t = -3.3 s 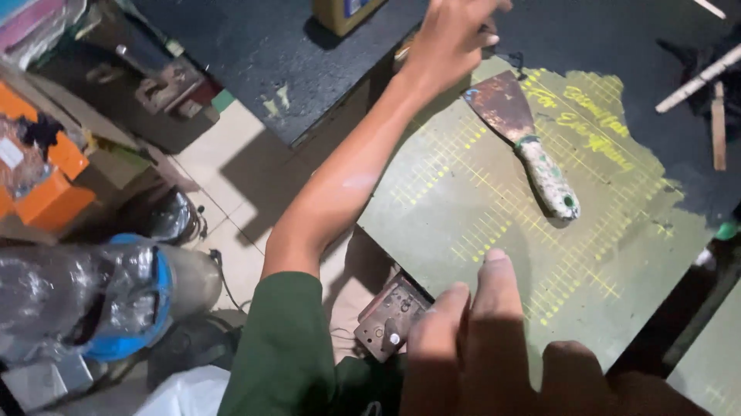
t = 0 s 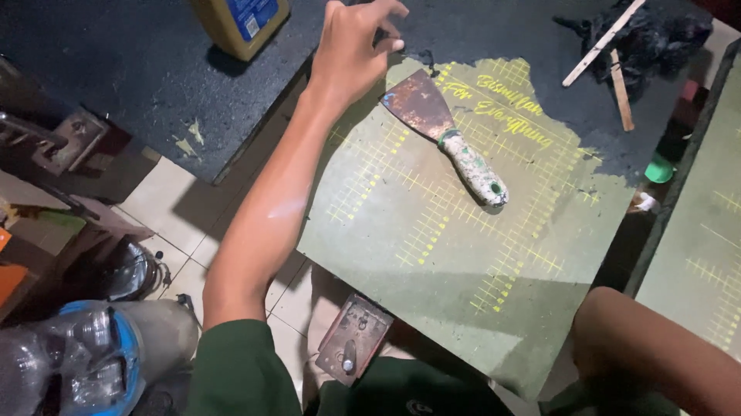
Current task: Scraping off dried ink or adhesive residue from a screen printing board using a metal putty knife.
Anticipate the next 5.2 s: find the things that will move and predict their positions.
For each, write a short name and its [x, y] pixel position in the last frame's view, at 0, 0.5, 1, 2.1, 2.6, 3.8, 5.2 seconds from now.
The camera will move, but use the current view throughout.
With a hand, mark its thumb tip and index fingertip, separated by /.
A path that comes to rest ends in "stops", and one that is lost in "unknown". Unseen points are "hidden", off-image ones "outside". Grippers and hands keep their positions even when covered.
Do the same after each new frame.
rusty putty knife with white handle: [446, 136] [446, 136] [446, 136] [433, 114] [412, 96] [437, 100] [435, 95]
left hand: [396, 39]/[403, 16] [395, 39]/[402, 14] [394, 37]/[406, 7] [400, 35]/[386, 34] [399, 32]/[384, 32] [393, 24]/[382, 25] [389, 18]/[379, 27]

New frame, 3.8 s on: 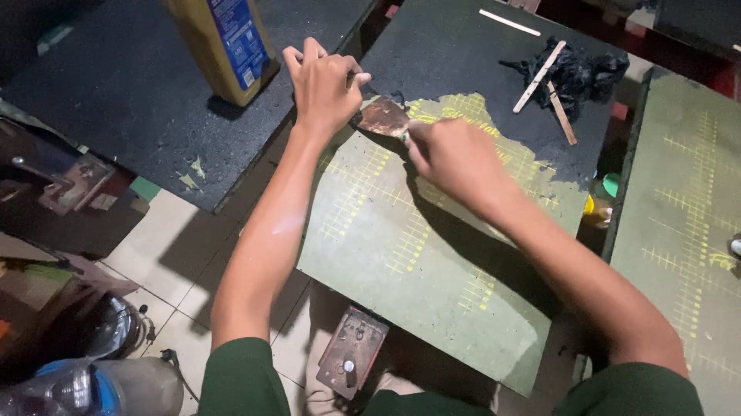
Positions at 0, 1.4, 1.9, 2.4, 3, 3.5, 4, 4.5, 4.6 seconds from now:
rusty putty knife with white handle: [406, 129] [403, 127] [466, 114] [457, 124] [428, 119] [408, 127] [406, 125] [409, 117] [409, 117]
left hand: [365, 74]/[355, 75] [361, 69]/[353, 76] [361, 71]/[356, 86] [367, 69]/[355, 56] [365, 75]/[354, 72] [367, 65]/[364, 69] [363, 62]/[360, 64] stops
right hand: [410, 140]/[415, 148] [410, 138]/[407, 120] [485, 113]/[475, 97] [473, 136]/[468, 108] [443, 128]/[440, 108] [413, 134]/[415, 115] [411, 133]/[416, 112] [415, 126]/[421, 112] [416, 126]/[421, 111]

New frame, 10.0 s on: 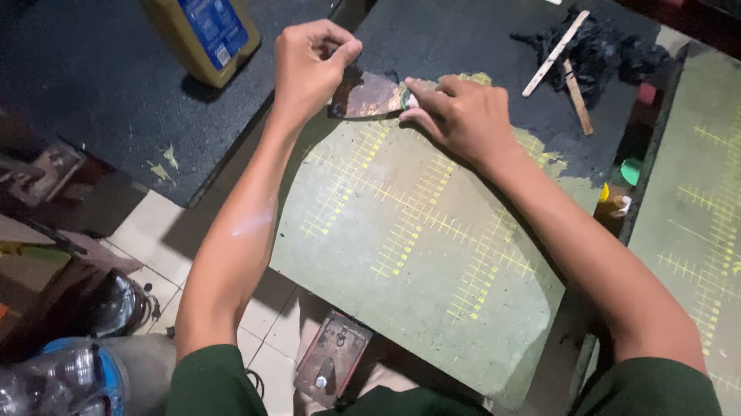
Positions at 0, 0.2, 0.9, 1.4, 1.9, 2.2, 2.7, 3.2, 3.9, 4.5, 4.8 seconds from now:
peeled strip of dried black ink: [348, 70] [343, 67] [340, 63] [337, 62] [339, 61] [341, 63] [340, 61] [339, 59] [331, 51] stops
left hand: [358, 41]/[358, 47] [346, 33]/[348, 43] [337, 25]/[338, 36] [334, 25]/[338, 35] [334, 28]/[337, 33] [333, 27]/[336, 34] [333, 24]/[335, 34] [328, 23]/[336, 32] [344, 74]/[334, 19] [343, 56]/[335, 48] [351, 76]/[337, 42]
right hand: [401, 115]/[408, 86] [404, 111]/[410, 85] [408, 117]/[422, 112] [412, 110]/[415, 91] [413, 114]/[421, 92] [413, 113]/[419, 92] [410, 113]/[415, 86] [408, 115]/[413, 77] [408, 117]/[416, 86] [401, 108]/[412, 81] [402, 115]/[412, 87]

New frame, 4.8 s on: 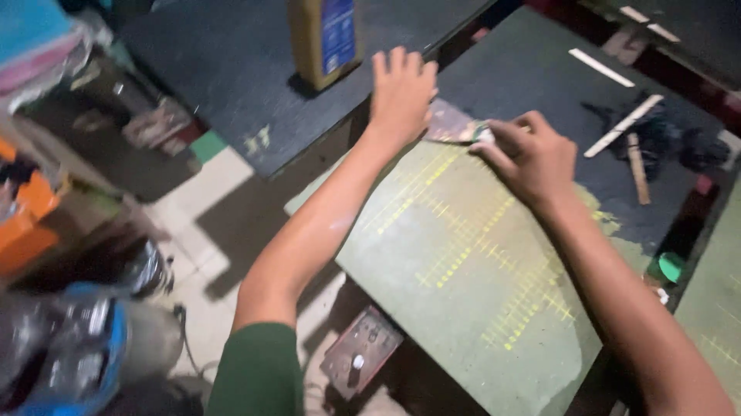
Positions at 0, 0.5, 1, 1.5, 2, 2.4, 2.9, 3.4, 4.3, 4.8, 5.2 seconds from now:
rusty putty knife with white handle: [477, 133] [475, 128] [474, 131] [475, 131] [485, 139] [567, 160] [696, 150] [722, 211] [513, 110] [496, 130] [501, 138]
peeled strip of dried black ink: [423, 83] [423, 85] [418, 83] [416, 81] [427, 98] [422, 85] [430, 94] [436, 97] [427, 96] [419, 82] [420, 83]
left hand: [430, 104]/[427, 72] [429, 90]/[433, 66] [430, 86]/[408, 43] [428, 87]/[405, 53] [438, 68]/[425, 67] [434, 84]/[428, 72] [435, 84]/[428, 82] [441, 83]/[435, 79] [434, 75]/[428, 65] [435, 102]/[429, 80] [427, 97]/[423, 74]
right hand: [472, 144]/[487, 123] [474, 143]/[487, 120] [476, 146]/[482, 125] [479, 143]/[485, 129] [505, 162]/[497, 134] [599, 175]/[592, 119] [653, 161]/[668, 98] [711, 159]/[733, 127] [539, 106]/[549, 80] [514, 162]/[514, 131] [524, 164]/[518, 138]

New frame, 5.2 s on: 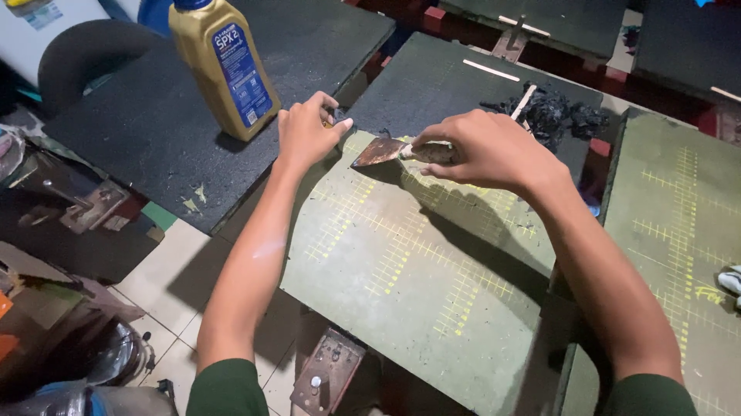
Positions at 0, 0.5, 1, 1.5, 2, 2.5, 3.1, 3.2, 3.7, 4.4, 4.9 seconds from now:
rusty putty knife with white handle: [404, 151] [408, 153] [413, 152] [414, 157] [388, 183] [237, 284] [408, 130] [406, 138] [391, 150] [402, 155] [392, 154]
peeled strip of dried black ink: [336, 117] [339, 118] [342, 125] [342, 127] [342, 132] [340, 127] [338, 121] [337, 122] [339, 121] [340, 132] [335, 118]
left hand: [345, 128]/[337, 109] [348, 124]/[348, 114] [350, 118]/[351, 104] [345, 116]/[351, 106] [340, 102]/[345, 109] [352, 109]/[344, 110] [355, 119]/[348, 122] [354, 126]/[350, 121] [349, 127]/[344, 126] [355, 111]/[344, 117] [347, 120]/[342, 101]
right hand: [427, 169]/[419, 148] [429, 172]/[421, 146] [433, 175]/[425, 148] [444, 181]/[425, 149] [431, 213]/[399, 171] [258, 317]/[259, 287] [410, 149]/[426, 139] [413, 150]/[423, 143] [405, 161]/[407, 148] [419, 170]/[427, 154] [399, 166]/[403, 152]

